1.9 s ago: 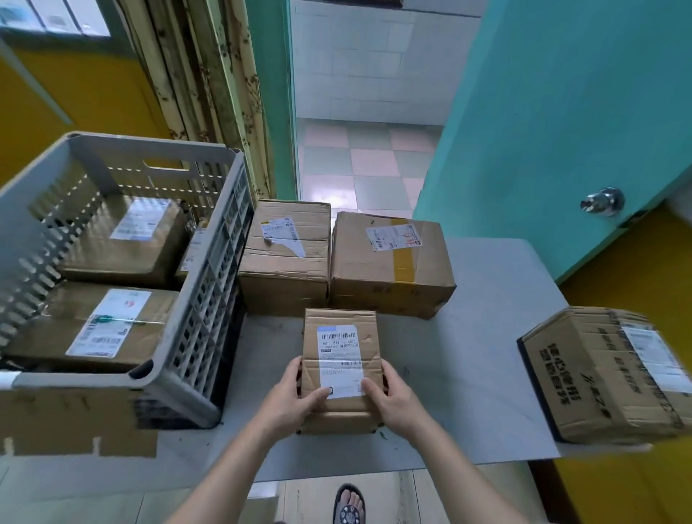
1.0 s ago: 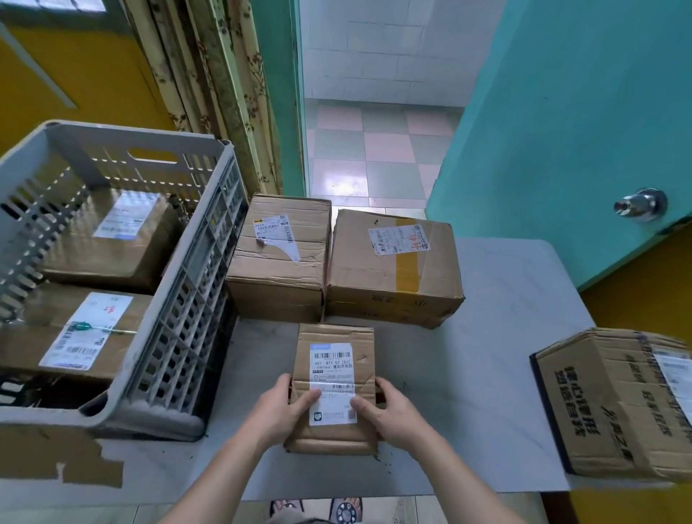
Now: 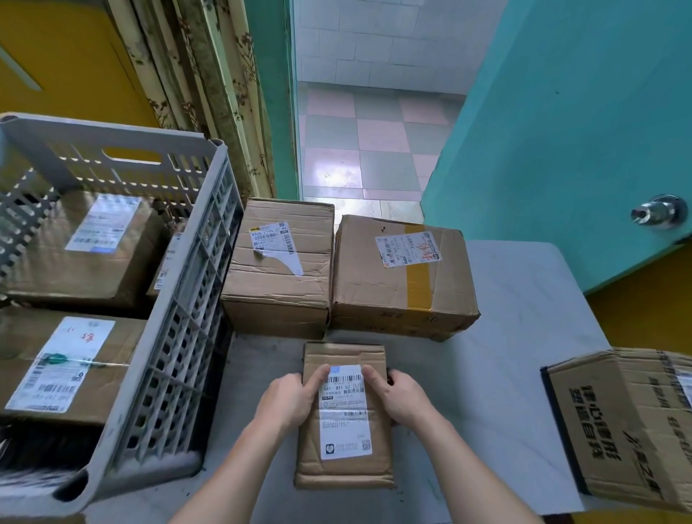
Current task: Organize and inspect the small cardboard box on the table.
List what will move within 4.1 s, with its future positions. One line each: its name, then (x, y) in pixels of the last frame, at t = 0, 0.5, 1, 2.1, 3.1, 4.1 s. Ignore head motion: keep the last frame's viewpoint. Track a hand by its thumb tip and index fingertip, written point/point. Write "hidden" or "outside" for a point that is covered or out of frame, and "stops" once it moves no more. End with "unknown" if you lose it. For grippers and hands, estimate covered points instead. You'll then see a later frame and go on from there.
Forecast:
left hand: (328, 364)/(310, 396) (324, 341)/(308, 382) (316, 331)/(312, 367) (324, 392)/(311, 385) (308, 359)/(301, 388) (336, 435)/(311, 397)
right hand: (362, 361)/(372, 378) (365, 337)/(372, 369) (382, 330)/(374, 358) (366, 404)/(378, 382) (374, 365)/(385, 391) (356, 446)/(378, 402)

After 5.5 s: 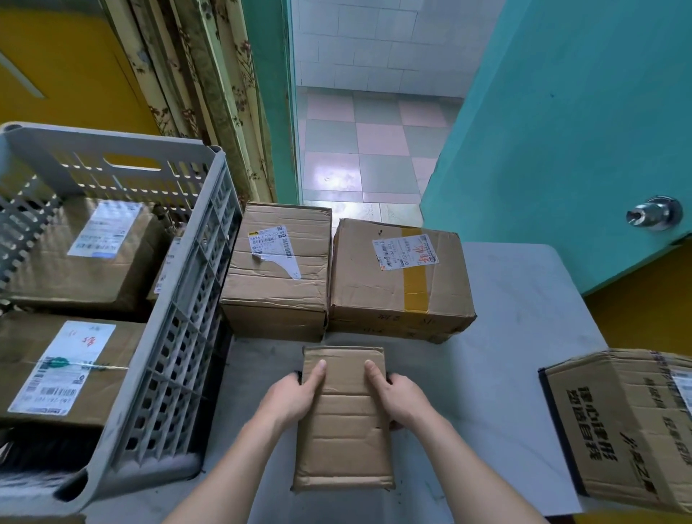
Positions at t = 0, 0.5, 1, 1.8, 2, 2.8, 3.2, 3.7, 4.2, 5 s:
small cardboard box with white shipping label: (344, 417) (348, 413) (348, 416) (350, 394) (351, 397) (350, 405) (354, 405) (349, 405) (343, 409) (356, 388)
left hand: (322, 358)/(307, 381) (323, 335)/(305, 372) (319, 337)/(314, 363) (335, 370)/(314, 340) (342, 365)/(316, 341) (325, 341)/(320, 363) (326, 338)/(326, 358) (318, 386)/(318, 357) (316, 409)/(308, 381) (338, 378)/(330, 374)
right hand: (365, 359)/(373, 384) (366, 333)/(380, 368) (368, 337)/(372, 368) (365, 376)/(378, 344) (368, 372)/(385, 345) (377, 342)/(381, 361) (388, 334)/(383, 355) (375, 395)/(391, 361) (369, 413)/(375, 404) (372, 393)/(386, 375)

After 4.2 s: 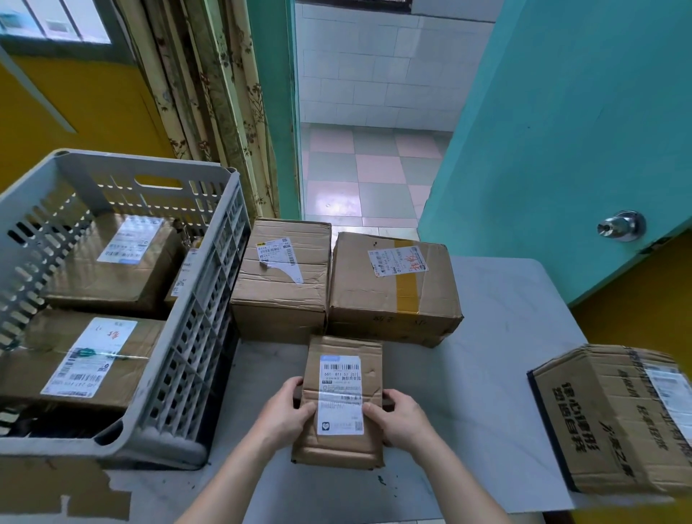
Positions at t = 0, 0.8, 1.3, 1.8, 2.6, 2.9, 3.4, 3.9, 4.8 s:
small cardboard box with white shipping label: (341, 401) (352, 380) (351, 387) (351, 389) (350, 384) (349, 385) (350, 384) (349, 390) (341, 385)
left hand: (315, 400)/(308, 377) (335, 367)/(329, 371) (344, 418)/(330, 377) (341, 391)/(329, 385) (341, 337)/(326, 353) (341, 322)/(324, 354) (341, 323)/(324, 352) (320, 336)/(300, 338) (309, 367)/(306, 367)
right hand: (364, 405)/(370, 397) (366, 382)/(380, 370) (354, 424)/(375, 378) (360, 394)/(370, 391) (360, 339)/(374, 356) (370, 319)/(376, 357) (378, 318)/(369, 355) (373, 343)/(384, 356) (377, 360)/(374, 361)

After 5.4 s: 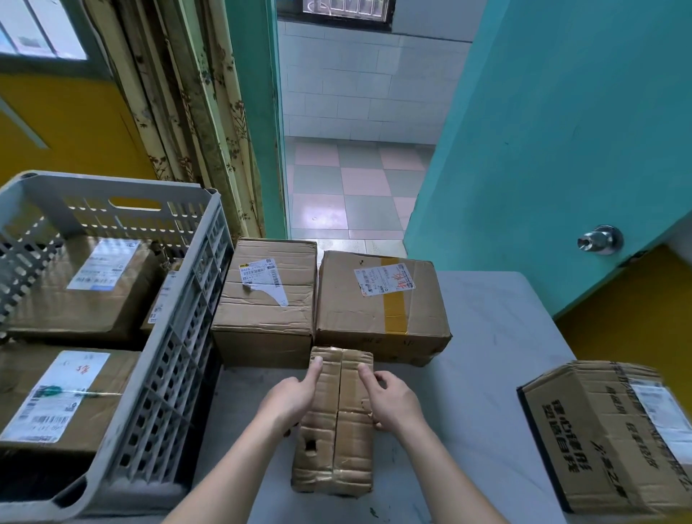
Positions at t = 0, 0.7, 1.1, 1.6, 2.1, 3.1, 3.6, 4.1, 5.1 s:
small cardboard box with white shipping label: (336, 420) (339, 423) (338, 426) (343, 422) (340, 406) (343, 398) (342, 398) (342, 398) (328, 407)
left hand: (319, 352)/(308, 391) (325, 354)/(320, 373) (330, 374)/(320, 380) (333, 392)/(324, 386) (329, 402)/(324, 394) (323, 427)/(320, 401) (318, 417)/(315, 422) (322, 418)/(325, 421) (313, 408)/(293, 386)
right hand: (360, 359)/(368, 373) (358, 352)/(367, 393) (353, 371)/(357, 389) (352, 386)/(355, 395) (355, 396)/(354, 401) (350, 431)/(354, 411) (351, 431)/(354, 412) (351, 429)/(354, 414) (350, 414)/(382, 398)

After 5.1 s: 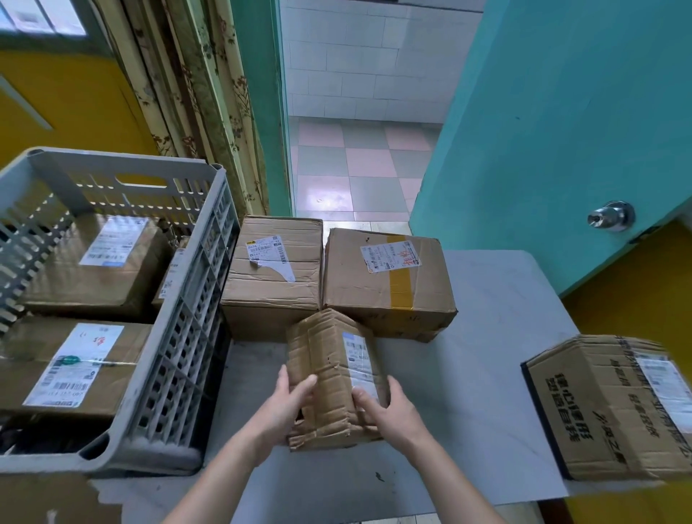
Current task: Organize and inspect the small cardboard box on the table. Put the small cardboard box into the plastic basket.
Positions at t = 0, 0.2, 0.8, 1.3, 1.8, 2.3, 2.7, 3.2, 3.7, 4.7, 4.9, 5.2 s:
small cardboard box with white shipping label: (335, 378) (338, 386) (344, 383) (342, 349) (325, 298) (221, 245) (93, 228) (79, 243) (145, 222) (101, 231) stops
left hand: (320, 379)/(301, 359) (331, 384)/(300, 365) (316, 397)/(311, 359) (323, 361)/(310, 320) (291, 312)/(276, 268) (135, 251)/(126, 234) outside outside (51, 208)/(58, 194) (23, 222)/(6, 202) stops
right hand: (357, 385)/(387, 371) (357, 392)/(379, 378) (369, 391)/(378, 371) (382, 349)/(392, 326) (362, 310)/(364, 286) (234, 264)/(238, 231) (41, 237)/(53, 205) outside/(67, 202) (107, 212)/(126, 191) (56, 226)/(83, 198) (59, 229)/(86, 205) (59, 238)/(99, 205)

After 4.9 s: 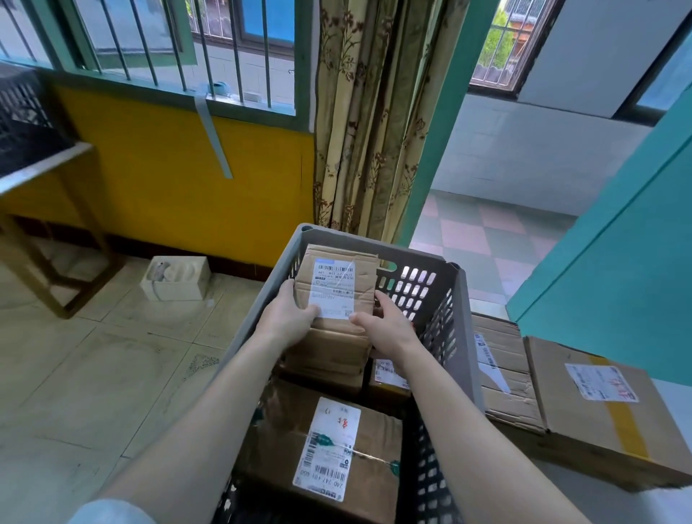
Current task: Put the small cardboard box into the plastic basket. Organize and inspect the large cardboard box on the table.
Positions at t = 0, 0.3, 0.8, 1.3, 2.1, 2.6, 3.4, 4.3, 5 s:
small cardboard box with white shipping label: (333, 307) (330, 305) (315, 299) stops
large cardboard box with yellow tape: (605, 411) (605, 411) (605, 411) (605, 411) (584, 408) (594, 425) outside outside outside
left hand: (317, 303)/(294, 276) (314, 299)/(293, 274) (375, 284)/(358, 264) (560, 348)/(531, 320) (587, 425)/(551, 409) (592, 437)/(555, 425) outside outside outside
right hand: (355, 314)/(364, 291) (347, 321)/(365, 289) (404, 309)/(425, 277) (608, 362)/(616, 333) (684, 450)/(683, 431) (691, 470)/(689, 457) outside outside outside

